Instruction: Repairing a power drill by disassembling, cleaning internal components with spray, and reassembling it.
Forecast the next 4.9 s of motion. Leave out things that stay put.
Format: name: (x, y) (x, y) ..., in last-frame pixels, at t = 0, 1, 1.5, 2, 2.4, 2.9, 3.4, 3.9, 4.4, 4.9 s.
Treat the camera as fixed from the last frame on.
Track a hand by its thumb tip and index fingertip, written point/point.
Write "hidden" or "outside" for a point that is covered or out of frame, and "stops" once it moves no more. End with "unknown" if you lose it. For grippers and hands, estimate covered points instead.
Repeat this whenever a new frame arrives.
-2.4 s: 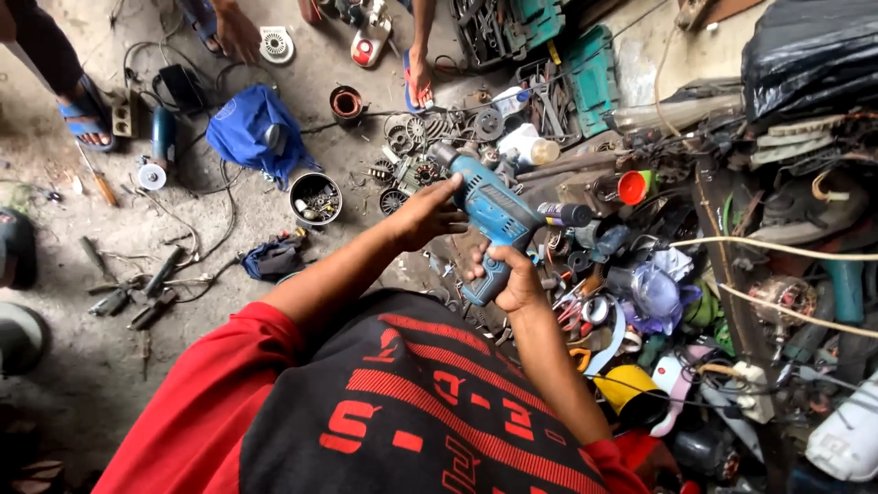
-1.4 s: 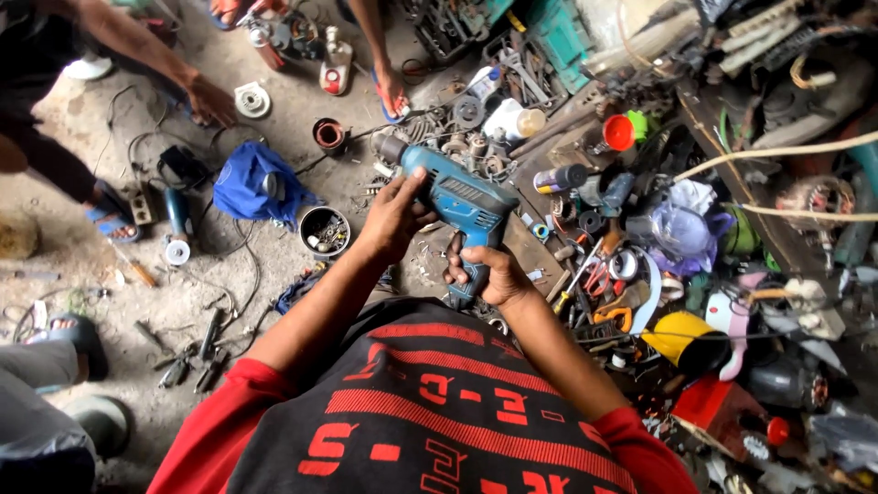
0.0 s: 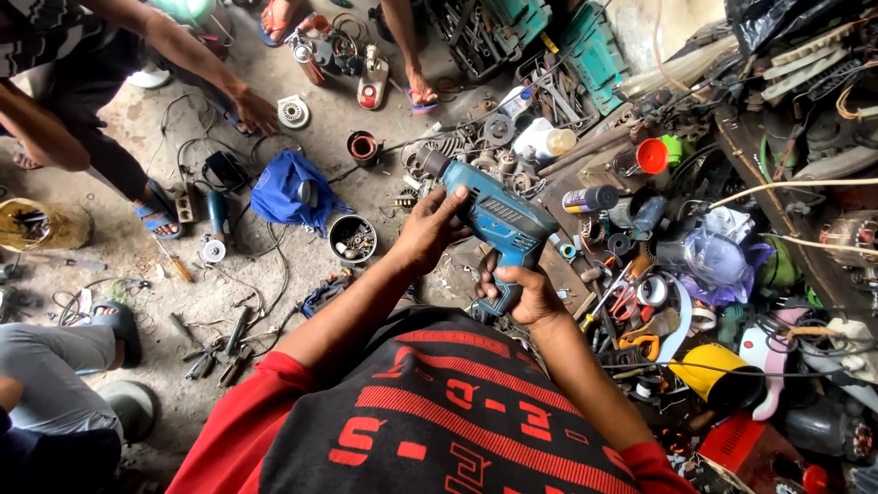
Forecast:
teal power drill: (494, 215) (518, 230) (532, 237) (448, 231) (430, 230) (416, 233) (416, 244) (414, 242) (406, 247) (433, 243)
left hand: (468, 186)/(470, 190) (471, 245)/(459, 215) (460, 240)/(455, 235) (414, 169)/(455, 185) (372, 171)/(425, 175) (387, 181)/(424, 183) (401, 192)/(420, 183) (401, 195)/(420, 183) (394, 206)/(417, 196) (455, 230)/(446, 219)
right hand: (497, 275)/(487, 268) (559, 322)/(534, 314) (552, 319)/(530, 312) (475, 279)/(488, 257) (450, 284)/(477, 254) (445, 271)/(463, 259) (455, 264)/(467, 262) (465, 276)/(458, 251) (466, 290)/(451, 268) (460, 310)/(467, 284)

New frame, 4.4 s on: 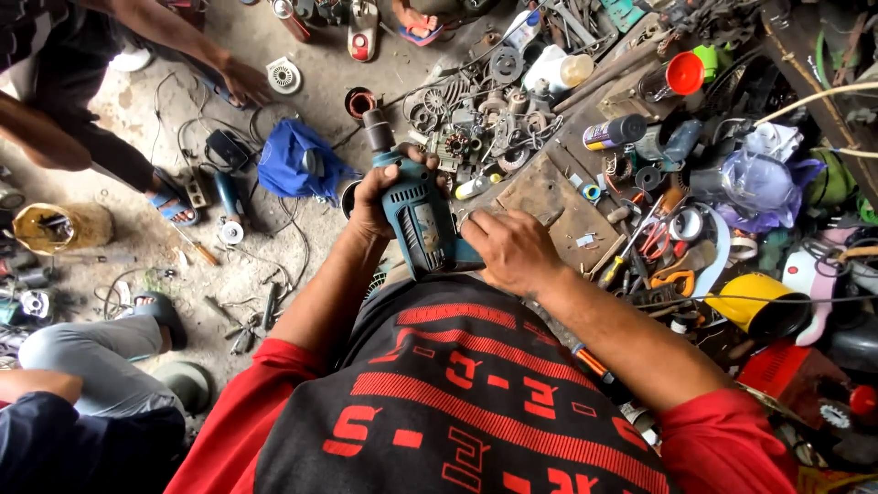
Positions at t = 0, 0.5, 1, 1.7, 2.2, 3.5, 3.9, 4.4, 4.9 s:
teal power drill: (416, 215) (445, 206) (527, 227) (550, 215) (548, 199) (549, 204) (550, 203) (550, 202) (543, 208)
long screwdriver with yellow and black handle: (621, 255) (621, 255) (621, 255) (621, 255) (615, 260) (610, 222) (602, 203) (606, 206) (606, 212)
left hand: (396, 174)/(420, 159) (467, 190)/(455, 178) (570, 202)/(529, 194) (570, 229)/(547, 205) (558, 214)/(540, 184) (556, 227)/(538, 193) (555, 227)/(538, 193) (556, 224)/(537, 191) (551, 231)/(532, 199)
right hand: (485, 253)/(466, 232) (481, 273)/(485, 246) (527, 298)/(547, 262) (553, 274)/(569, 247) (599, 274)/(612, 273) (618, 246)/(618, 231) (620, 239)/(613, 209) (617, 233)/(613, 213) (614, 243)/(615, 216)

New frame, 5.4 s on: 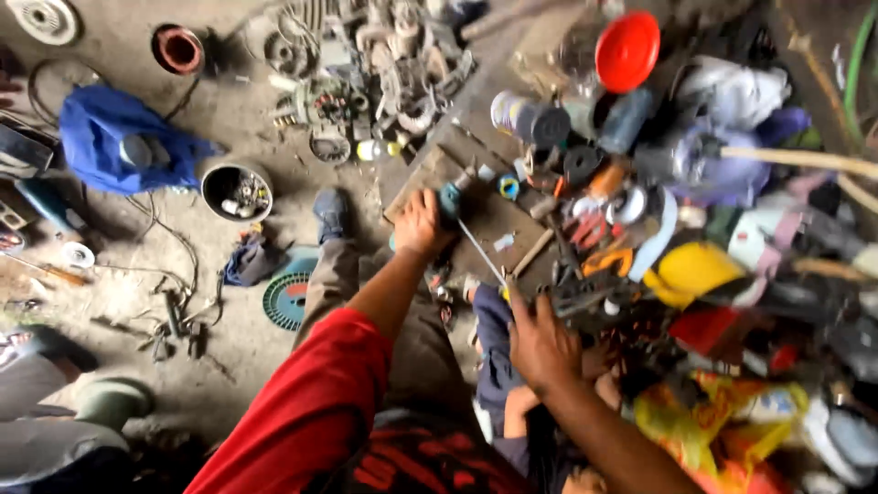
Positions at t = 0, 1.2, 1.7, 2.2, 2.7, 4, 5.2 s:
long screwdriver with yellow and black handle: (498, 280) (512, 278) (517, 280) (509, 290) (512, 287) (498, 290) (515, 288)
right hand: (510, 325)/(518, 287) (524, 296)/(517, 289) (525, 292)/(521, 304) (518, 295)/(516, 287) (523, 292)/(519, 287) (515, 317)/(512, 285) (524, 312)/(529, 286)

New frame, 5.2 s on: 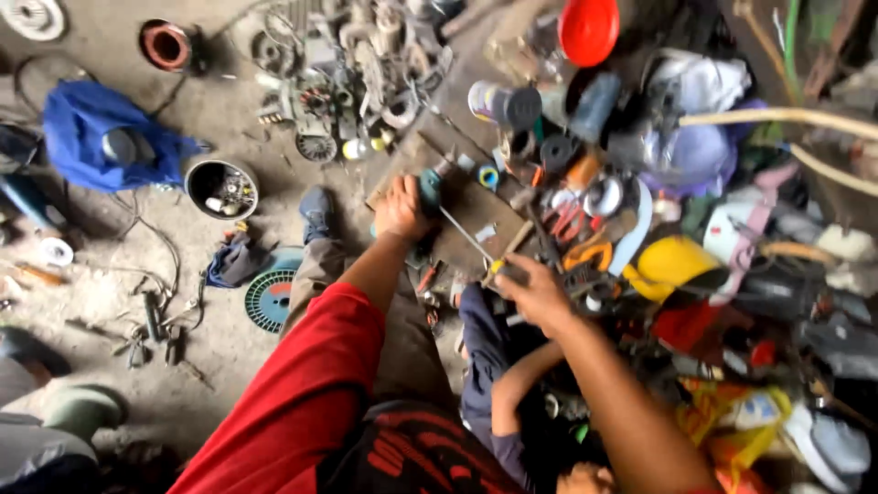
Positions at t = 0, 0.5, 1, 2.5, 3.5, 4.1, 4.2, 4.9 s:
long screwdriver with yellow and black handle: (487, 258) (485, 251) (480, 238) (481, 245) (478, 231) (481, 271) (460, 291) (431, 287)
left hand: (438, 224)/(409, 185) (437, 224)/(412, 186) (437, 225)/(411, 186) (437, 221)/(410, 184) (436, 221)/(410, 182) (421, 202)/(402, 177) (419, 213)/(402, 179) (432, 224)/(417, 185)
right hand: (496, 283)/(502, 260) (495, 278)/(487, 248) (484, 271)/(476, 243) (482, 267)/(480, 237) (481, 272)/(475, 228) (486, 307)/(484, 279) (469, 327)/(464, 302) (445, 327)/(433, 297)

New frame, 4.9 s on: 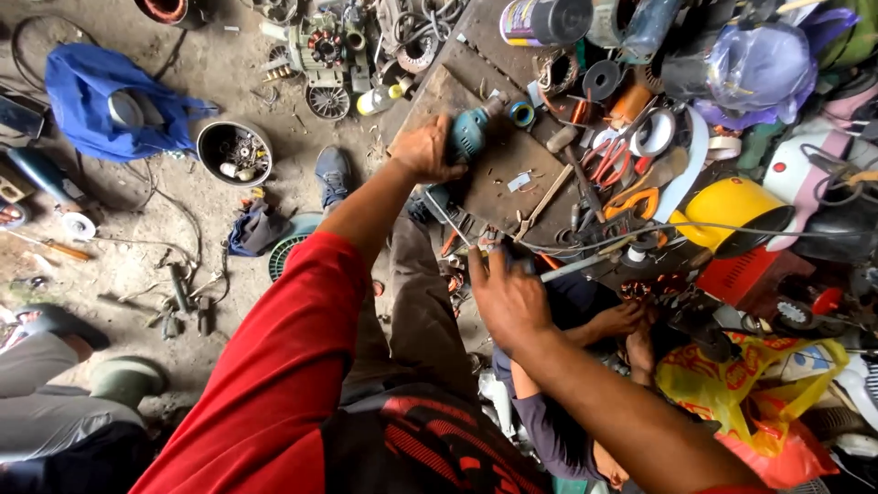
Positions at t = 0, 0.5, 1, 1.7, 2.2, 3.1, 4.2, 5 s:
teal power drill: (466, 136) (464, 134) (459, 134) (342, 240) (254, 371) (205, 366) (151, 421) (192, 458)
long screwdriver with yellow and black handle: (466, 242) (452, 216) (501, 283) (541, 403) stops
left hand: (464, 172)/(446, 129) (462, 170)/(444, 127) (461, 169)/(441, 117) (379, 247)/(326, 241) (285, 402)/(250, 366) (76, 413)/(136, 340) outside/(61, 405) outside/(4, 460)
right hand: (487, 282)/(472, 250) (472, 282)/(466, 248) (506, 294)/(501, 273) (407, 320)/(401, 263) (367, 382)/(324, 356) (331, 353)/(281, 349) (266, 433)/(233, 404) (300, 462)/(304, 453)

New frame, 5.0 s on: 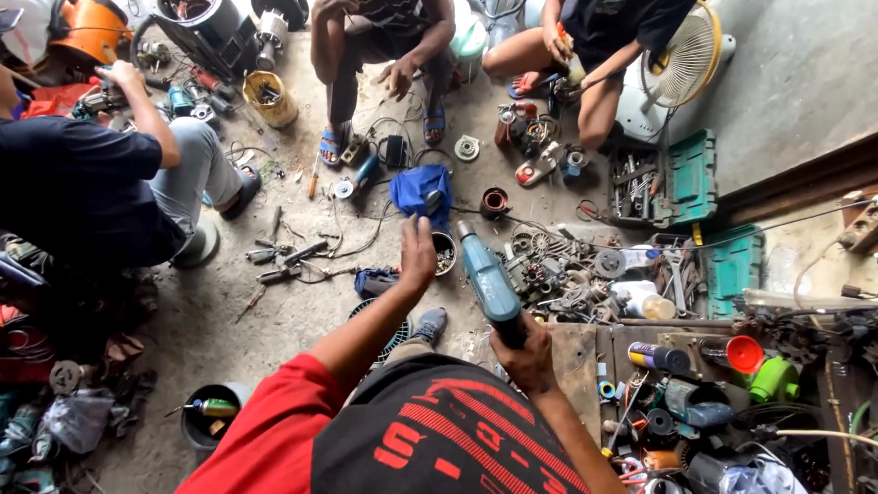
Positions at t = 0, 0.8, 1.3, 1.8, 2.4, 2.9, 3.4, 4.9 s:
teal power drill: (488, 281) (513, 318) (508, 302) (490, 314) (471, 319) (454, 334) (454, 338) (451, 330)
left hand: (429, 226)/(421, 216) (403, 323)/(403, 323) (467, 291)/(493, 307) (452, 303)/(479, 314) (460, 288)/(463, 301) (452, 297)/(462, 302) (454, 301)/(472, 308) (470, 353)/(472, 319)
right hand: (494, 331)/(504, 329) (551, 399)/(543, 369) (513, 368)/(505, 354) (496, 375)/(491, 361) (474, 371)/(486, 345) (467, 386)/(477, 352) (469, 387)/(478, 347) (440, 307)/(445, 300)

